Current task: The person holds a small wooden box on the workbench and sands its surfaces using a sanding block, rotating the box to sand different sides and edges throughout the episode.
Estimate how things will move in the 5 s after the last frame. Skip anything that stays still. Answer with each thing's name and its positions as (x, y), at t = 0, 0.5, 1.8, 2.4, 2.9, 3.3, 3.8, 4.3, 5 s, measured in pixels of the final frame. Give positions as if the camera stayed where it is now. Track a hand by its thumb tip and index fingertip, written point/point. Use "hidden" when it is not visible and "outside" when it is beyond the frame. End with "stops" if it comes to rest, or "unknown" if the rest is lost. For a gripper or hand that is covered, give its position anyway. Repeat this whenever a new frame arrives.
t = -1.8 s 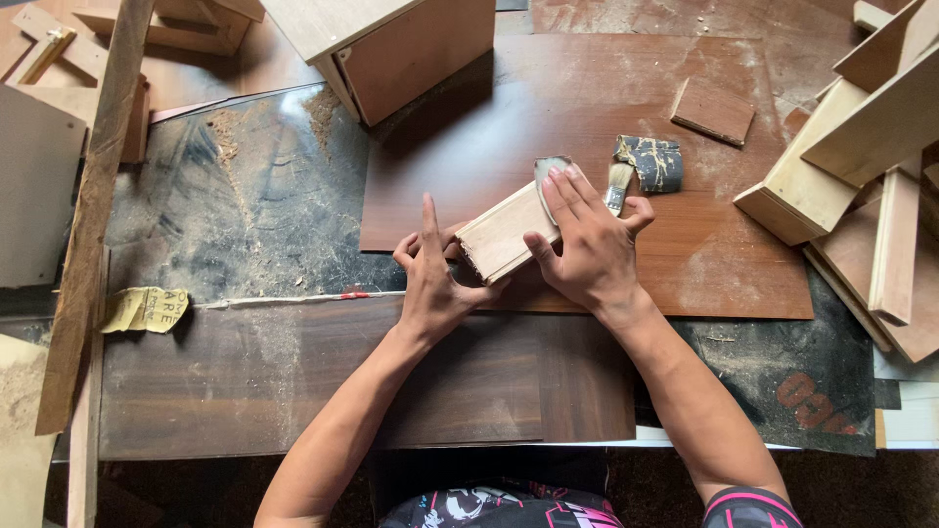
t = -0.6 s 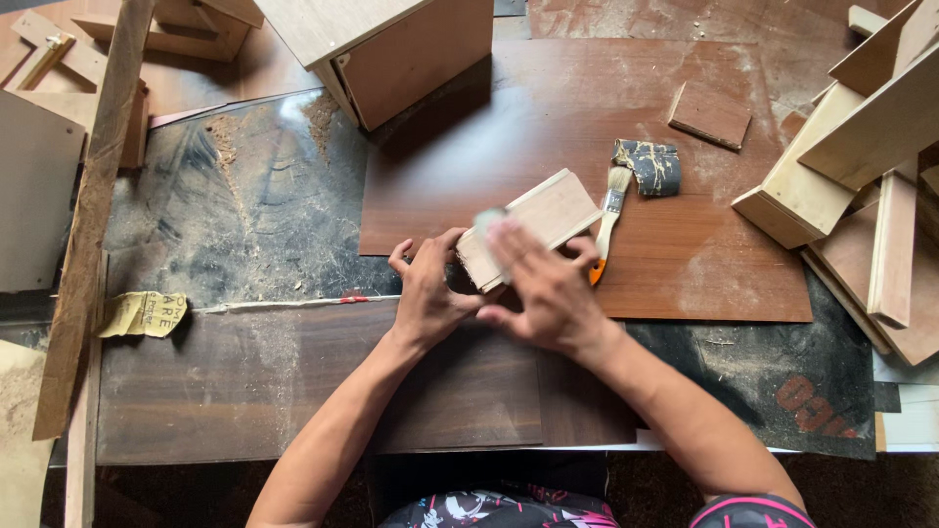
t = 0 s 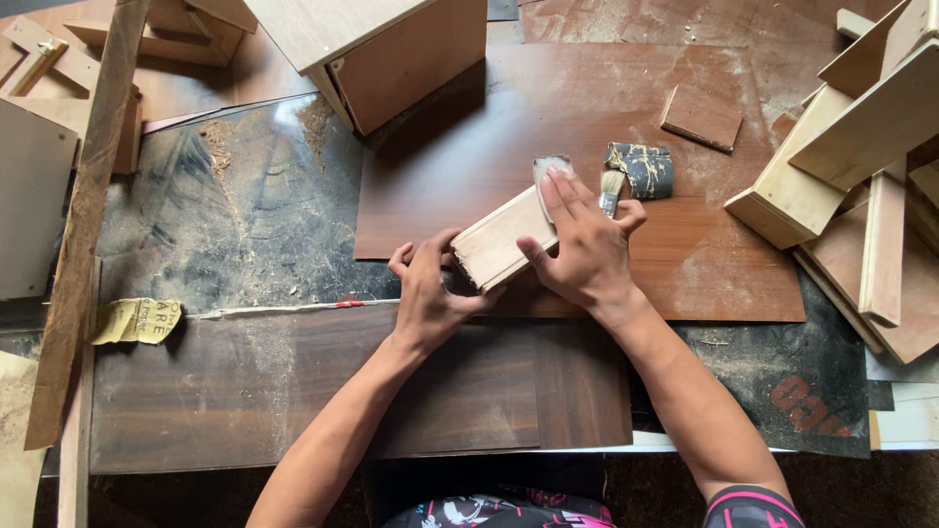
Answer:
grey sandpaper pad: (555, 180) (545, 181) (539, 183) (525, 193) (493, 218) (526, 193) (518, 204) (465, 245) (553, 175)
left hand: (500, 294)/(456, 227) (504, 294)/(418, 209) (504, 292)/(408, 204) (506, 289)/(406, 203) (506, 309)/(406, 211) (507, 291)/(408, 210) (507, 301)/(419, 208) (493, 280)/(452, 209) (505, 293)/(422, 207)
right hand: (504, 253)/(536, 191) (491, 263)/(522, 194) (497, 258)/(519, 189) (488, 275)/(515, 196) (478, 291)/(499, 211) (486, 273)/(512, 192) (491, 283)/(518, 200) (471, 321)/(481, 233) (501, 254)/(526, 188)

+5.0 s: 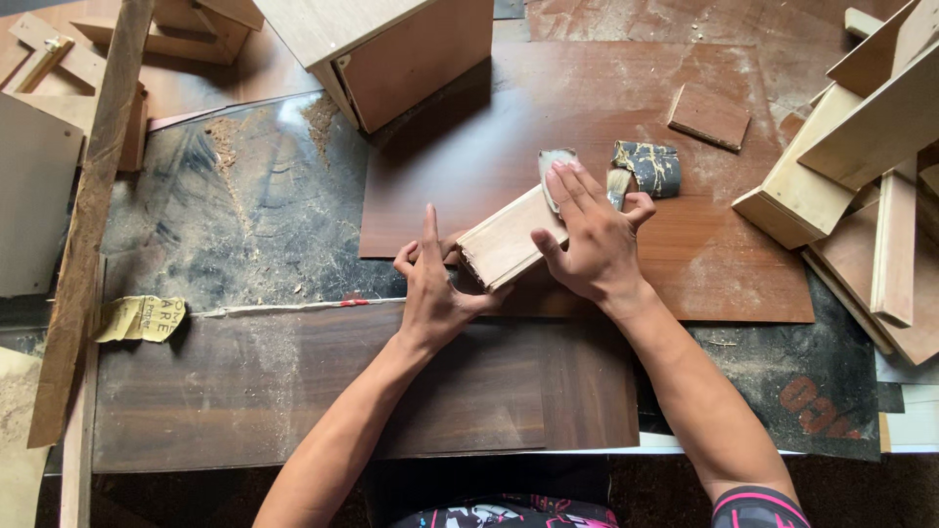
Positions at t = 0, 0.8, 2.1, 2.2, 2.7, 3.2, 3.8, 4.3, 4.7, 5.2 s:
grey sandpaper pad: (559, 175) (495, 227) (475, 249) (482, 245) (512, 215) (535, 194) (576, 174) (572, 172) (579, 168) (565, 170)
left hand: (510, 293)/(427, 207) (506, 312)/(411, 209) (494, 289)/(410, 204) (502, 294)/(408, 207) (502, 296)/(437, 209) stops
right hand: (506, 254)/(532, 188) (482, 303)/(494, 227) (479, 329)/(495, 237) (481, 321)/(491, 234) (493, 297)/(507, 220) (504, 276)/(524, 203) (517, 254)/(554, 185) (518, 254)/(550, 181) (523, 244)/(550, 179) (510, 250)/(536, 183)

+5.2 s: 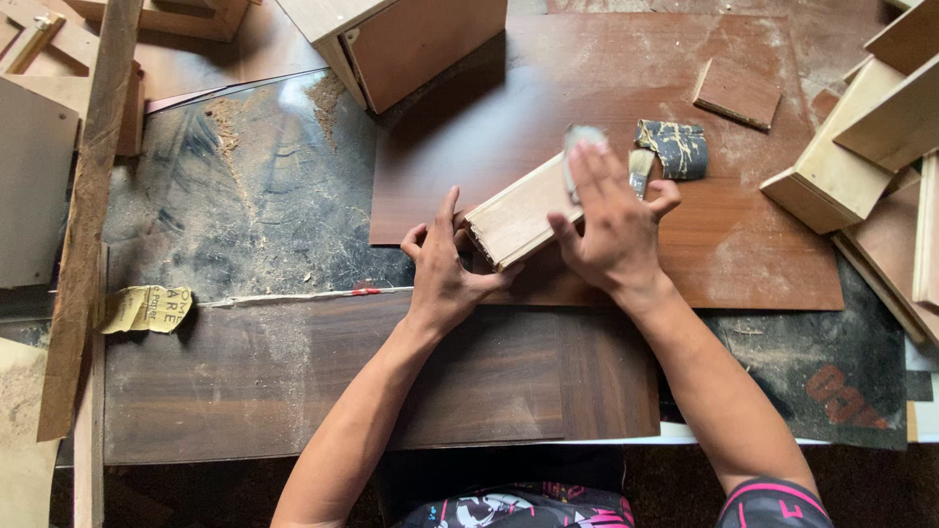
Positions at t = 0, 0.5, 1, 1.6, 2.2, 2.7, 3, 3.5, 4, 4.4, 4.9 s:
grey sandpaper pad: (585, 151) (597, 148) (593, 149) (492, 230) (513, 211) (527, 195) (495, 229) (486, 234) (487, 237) (499, 222) (492, 225)
left hand: (519, 278)/(452, 190) (516, 278)/(463, 198) (518, 280)/(465, 199) (511, 274)/(456, 190) (517, 283)/(454, 193) (513, 286)/(451, 197) (511, 277)/(455, 189) (504, 261)/(454, 185) (499, 262)/(444, 179) (516, 280)/(450, 185) (513, 273)/(446, 183)
right hand: (528, 236)/(554, 165) (536, 229)/(568, 156) (528, 230)/(563, 156) (483, 312)/(505, 221) (509, 293)/(517, 208) (508, 282)/(522, 200) (490, 315)/(505, 220) (481, 314)/(501, 219) (484, 314)/(498, 222) (492, 304)/(507, 212) (490, 301)/(507, 211)

